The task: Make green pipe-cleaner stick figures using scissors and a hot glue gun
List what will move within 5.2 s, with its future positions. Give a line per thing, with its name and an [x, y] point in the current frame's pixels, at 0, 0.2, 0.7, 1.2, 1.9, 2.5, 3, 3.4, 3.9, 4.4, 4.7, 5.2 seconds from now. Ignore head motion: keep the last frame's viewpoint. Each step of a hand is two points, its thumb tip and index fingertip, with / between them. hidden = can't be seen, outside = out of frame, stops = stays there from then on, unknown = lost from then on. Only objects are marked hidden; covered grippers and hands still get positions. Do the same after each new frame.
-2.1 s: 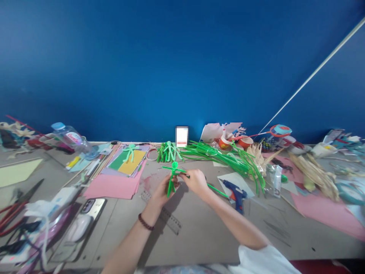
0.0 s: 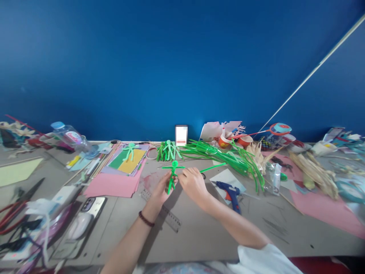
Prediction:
green pipe-cleaner stick figure: [173, 174] [173, 174] [176, 175] [175, 175] [174, 177] [171, 177] [178, 171] [183, 165] [184, 162] stops
right hand: [180, 178]/[181, 181] [182, 175]/[179, 176] [178, 173]/[177, 174] [180, 173]/[176, 173] [179, 176]/[176, 177] [179, 173]/[177, 175] [186, 168]/[183, 170] [191, 163]/[188, 165] [189, 163]/[188, 163] [191, 161]/[189, 163] [192, 162]/[189, 163] [188, 166]/[187, 168]

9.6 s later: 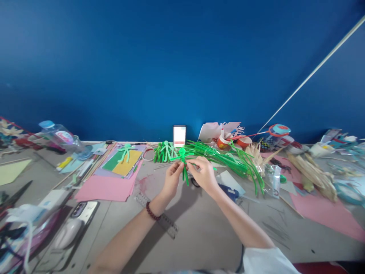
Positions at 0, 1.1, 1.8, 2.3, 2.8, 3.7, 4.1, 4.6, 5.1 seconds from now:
left hand: [185, 165]/[184, 165] [186, 166]/[190, 167] [191, 170]/[192, 167] [189, 172]/[193, 169] [190, 167]/[189, 171] [187, 167]/[187, 168] stops

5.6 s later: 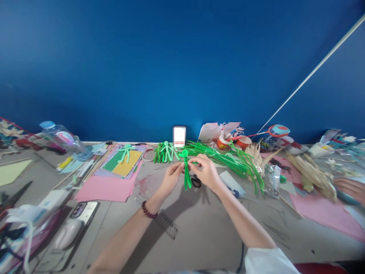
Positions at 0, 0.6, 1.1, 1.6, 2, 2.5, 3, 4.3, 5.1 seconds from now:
green pipe-cleaner stick figure: [186, 165] [186, 165] [180, 162] [178, 161] [169, 168] [173, 177] [175, 178] [176, 181] [176, 181]
black-handled scissors: [194, 181] [194, 181] [194, 181] [194, 180] [204, 176] [191, 185] [191, 187] stops
left hand: [186, 164]/[189, 170] [187, 166]/[186, 166] [179, 159]/[177, 162] [176, 160]/[174, 161] [166, 169]/[164, 168] [173, 177]/[171, 178] [175, 179]/[173, 181] [176, 182]/[174, 183] [176, 183]/[175, 183]
right hand: [191, 164]/[188, 164] [190, 164]/[187, 165] [195, 164]/[193, 164] [197, 181]/[197, 182] [205, 180]/[206, 178] [195, 190]/[194, 187] [194, 192]/[197, 191] [197, 194]/[200, 195] [197, 197]/[201, 195]

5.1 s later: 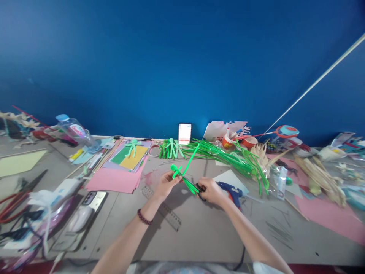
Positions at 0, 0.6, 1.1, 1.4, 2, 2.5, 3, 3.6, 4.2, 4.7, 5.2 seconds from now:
black-handled scissors: [194, 185] [194, 186] [194, 185] [194, 185] [198, 183] [201, 174] [197, 170] stops
right hand: [200, 193]/[205, 191] [200, 192]/[202, 192] [199, 191]/[201, 192] [199, 191]/[203, 192] [195, 186]/[200, 187] [200, 177]/[204, 181] [198, 175]/[203, 173] [186, 174]/[187, 178] [183, 176]/[183, 178] [181, 175]/[180, 180] [182, 174]/[182, 177]

